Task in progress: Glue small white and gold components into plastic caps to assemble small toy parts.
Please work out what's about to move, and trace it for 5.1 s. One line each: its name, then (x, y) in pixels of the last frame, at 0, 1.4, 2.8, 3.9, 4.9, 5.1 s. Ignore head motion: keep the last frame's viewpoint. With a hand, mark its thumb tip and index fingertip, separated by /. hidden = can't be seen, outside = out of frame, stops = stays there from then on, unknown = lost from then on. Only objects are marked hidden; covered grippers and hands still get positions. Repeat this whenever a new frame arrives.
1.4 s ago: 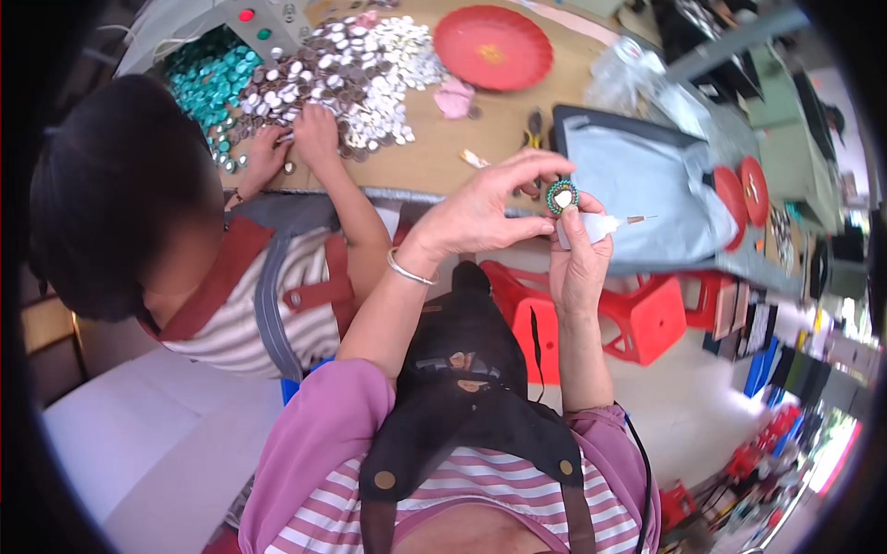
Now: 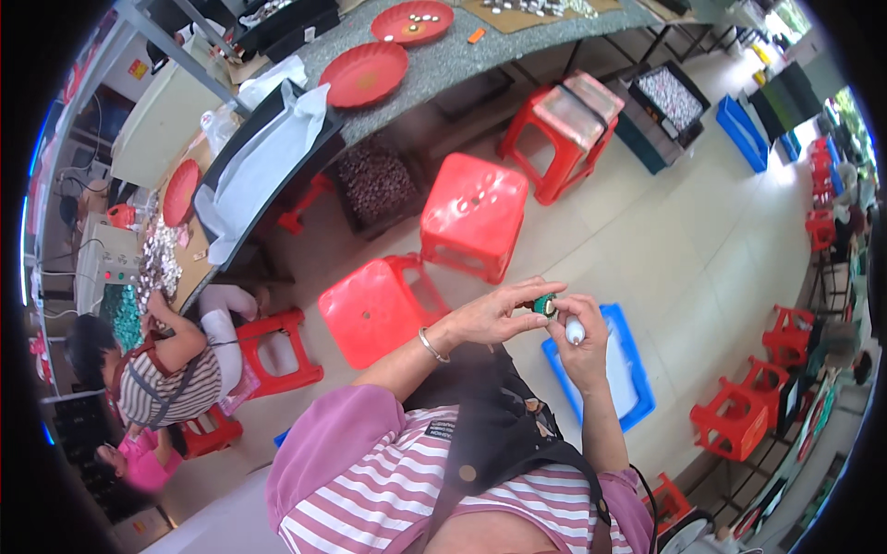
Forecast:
white squeeze glue bottle: (574, 330) (608, 33) (540, 22) (559, 34) (576, 22) (581, 19)
green cap with heart-topped insert: (546, 305) (492, 50) (484, 50) (455, 31) (463, 23) (463, 23)
brown disc with white and gold heart: hidden (426, 24) (426, 24) (426, 24) (469, 12) (477, 10)
left hand: (547, 323)/(568, 284) (494, 52)/(490, 48) (496, 53)/(483, 49) (467, 36)/(449, 26) (421, 31)/(414, 31) (474, 16)/(470, 13)
right hand: (548, 323)/(558, 307) (600, 36)/(599, 36) (538, 30)/(529, 23) (557, 39)/(552, 33) (572, 26)/(567, 21) (575, 23)/(571, 18)

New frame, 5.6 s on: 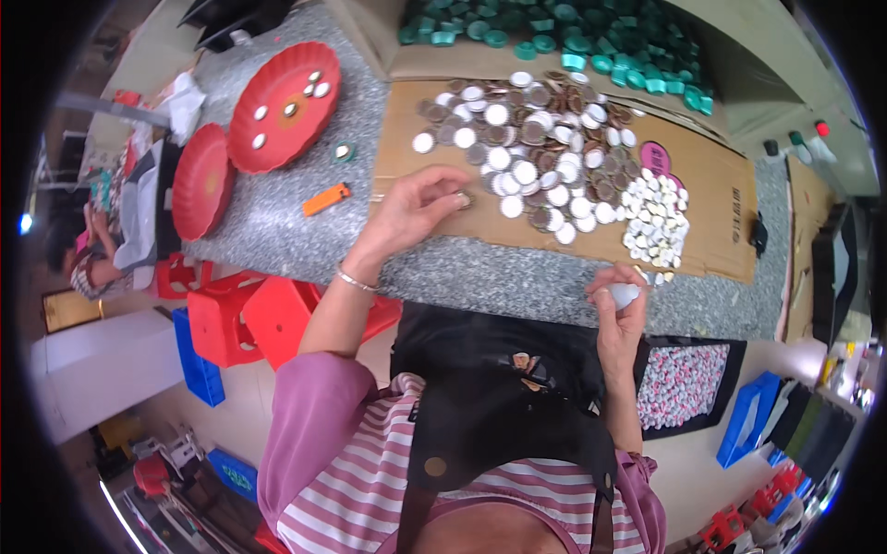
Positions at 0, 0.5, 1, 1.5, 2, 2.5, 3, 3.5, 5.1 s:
white squeeze glue bottle: (622, 294) (561, 238) (577, 248) (578, 254) (571, 242) (573, 256) (591, 248) (566, 204) (559, 261)
brown disc with white and gold heart: (463, 199) (500, 224) (468, 208) stops
green fluted plastic cap: hidden hidden hidden hidden (431, 105) (469, 210) (494, 213) (527, 220) (490, 215)
left hand: (461, 202)/(468, 185) (501, 231)/(510, 197) (469, 202)/(471, 192) (455, 48)/(442, 32) (440, 120)/(430, 94) (475, 230)/(466, 192) (503, 237)/(499, 192) (525, 242)/(529, 202) (464, 218)/(492, 189)
right hand: (601, 292)/(614, 264) (532, 240)/(545, 214) (551, 248)/(563, 227) (560, 257)/(569, 219) (564, 248)/(575, 205) (549, 269)/(577, 231) (573, 261)/(599, 232) (576, 208)/(572, 190) (534, 277)/(567, 240)

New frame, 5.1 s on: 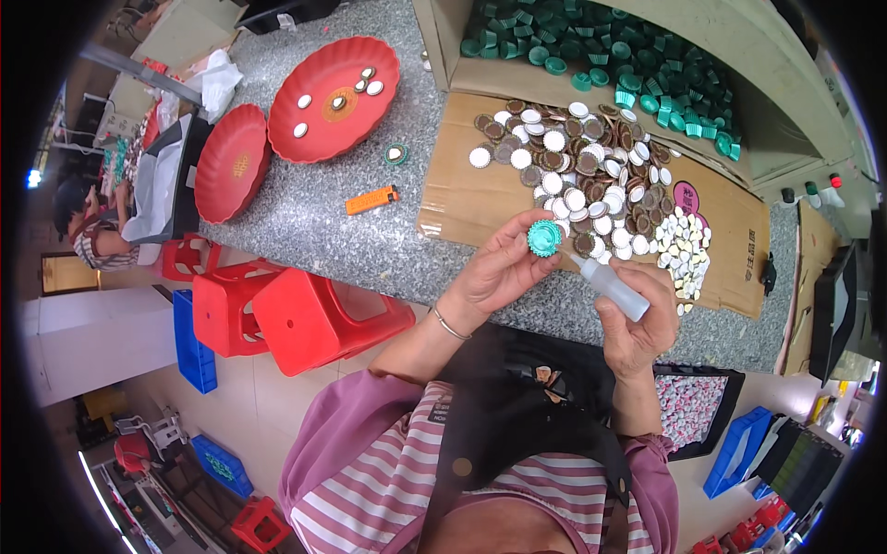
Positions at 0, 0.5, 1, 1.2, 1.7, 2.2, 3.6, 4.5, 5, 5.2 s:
white squeeze glue bottle: (614, 288) (604, 288) (601, 284) (601, 285) (602, 288) (602, 291) (627, 287) (528, 249) (557, 279) (555, 280)
green fluted plastic cap: (545, 238) (544, 242) (546, 245) (546, 245) (548, 247) (548, 250) (488, 226) (493, 193) stops
left hand: (520, 238)/(547, 213) (520, 243)/(543, 217) (521, 245)/(546, 218) (522, 245)/(547, 220) (524, 248)/(547, 222) (526, 250)/(549, 225) (490, 236)/(496, 214) (548, 257)/(550, 225) (573, 289)/(564, 262) (573, 290)/(563, 262)
right hand: (589, 300)/(623, 269) (579, 298)/(609, 268) (575, 295)/(606, 266) (576, 296)/(606, 267) (576, 297)/(605, 270) (577, 301)/(607, 275) (621, 292)/(633, 278) (559, 271)/(575, 241) (570, 261)/(580, 267) (572, 255)/(579, 266)

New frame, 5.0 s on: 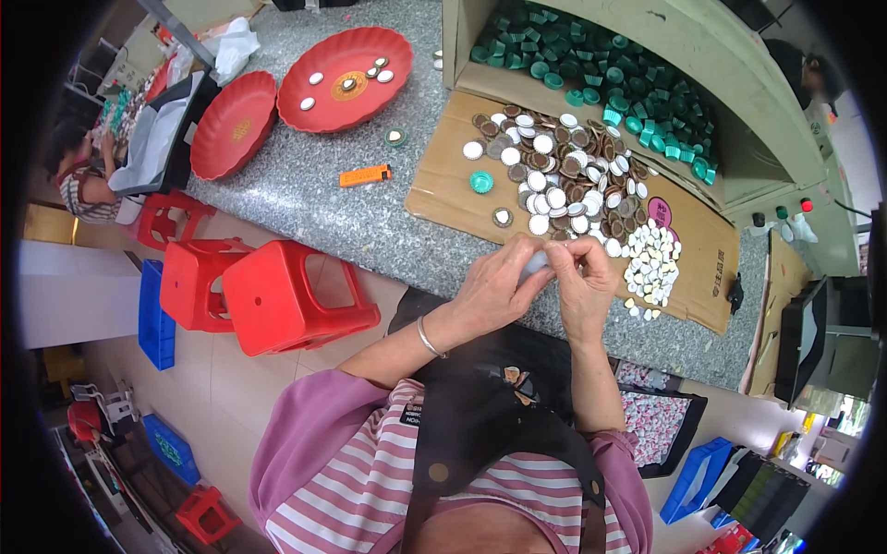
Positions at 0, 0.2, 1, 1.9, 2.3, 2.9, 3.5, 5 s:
white squeeze glue bottle: (534, 265) (532, 266) (499, 237) (386, 288) (388, 280) (387, 282) (388, 283) (378, 321)
orange lighter: (364, 175) (364, 175) (364, 175) (314, 301) (335, 299) (342, 300) (344, 298) (285, 304)
left hand: (549, 275)/(542, 249) (548, 276)/(541, 250) (466, 252)/(474, 199) (325, 288)/(329, 311) (353, 292)/(346, 313) (361, 293)/(355, 312) (363, 293)/(356, 310) (302, 306)/(291, 292)
right hand: (548, 247)/(556, 255) (550, 242)/(555, 254) (502, 243)/(503, 216) (388, 296)/(382, 279) (394, 285)/(385, 268) (394, 287)/(385, 269) (395, 288)/(387, 269) (381, 332)/(373, 311)

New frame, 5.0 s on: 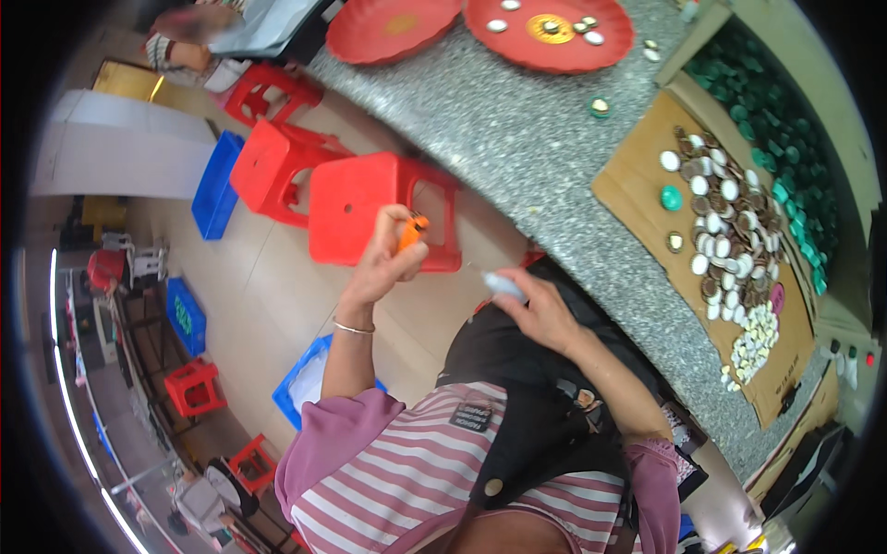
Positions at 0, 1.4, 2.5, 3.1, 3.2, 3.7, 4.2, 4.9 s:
white squeeze glue bottle: (503, 287) (747, 340) (753, 357) (753, 352) (754, 350) (751, 344) (741, 337) (735, 332)
green fluted plastic cap: (671, 198) (690, 237) (703, 255) (700, 254) (701, 254) (697, 248) (702, 265) (703, 271)
orange lighter: (412, 233) (519, 132) stops
left hand: (428, 240)/(417, 219) (686, 262)/(700, 223) (695, 275)/(719, 248) (691, 268)/(708, 244) (691, 268)/(709, 243) (690, 263)/(706, 234) (690, 261)/(707, 244) (692, 266)/(707, 253)
right hand: (503, 300)/(501, 274) (738, 347)/(756, 331) (754, 372)/(759, 346) (745, 360)/(759, 341) (745, 358)/(759, 339) (743, 347)/(755, 332) (724, 332)/(750, 323) (713, 327)/(745, 317)

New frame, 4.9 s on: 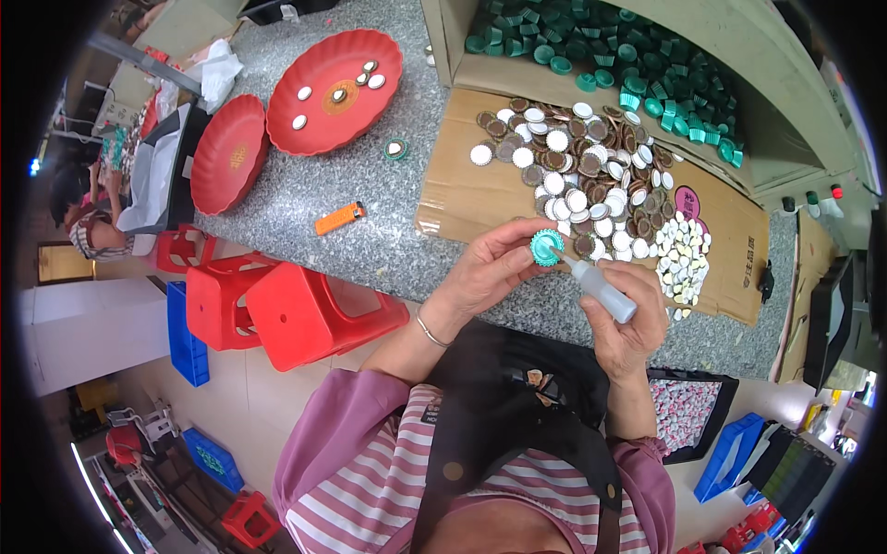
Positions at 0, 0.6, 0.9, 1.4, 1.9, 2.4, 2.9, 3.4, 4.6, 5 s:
white squeeze glue bottle: (604, 291) (602, 290) (600, 291) (592, 296) (601, 297) (598, 297) (594, 297) (594, 298) (704, 341) (727, 340)
green fluted plastic cap: (547, 247) (547, 250) (542, 249) (537, 243) (542, 242) (546, 253) (545, 250) (542, 246) (472, 225) (480, 220)
left hand: (528, 251)/(551, 223) (525, 255)/(548, 228) (526, 256)/(545, 226) (531, 258)/(541, 220) (524, 246)/(542, 217) (526, 253)/(552, 230) (524, 249)/(551, 223) (523, 249)/(545, 219) (455, 226)/(473, 199) (459, 223)/(479, 196)

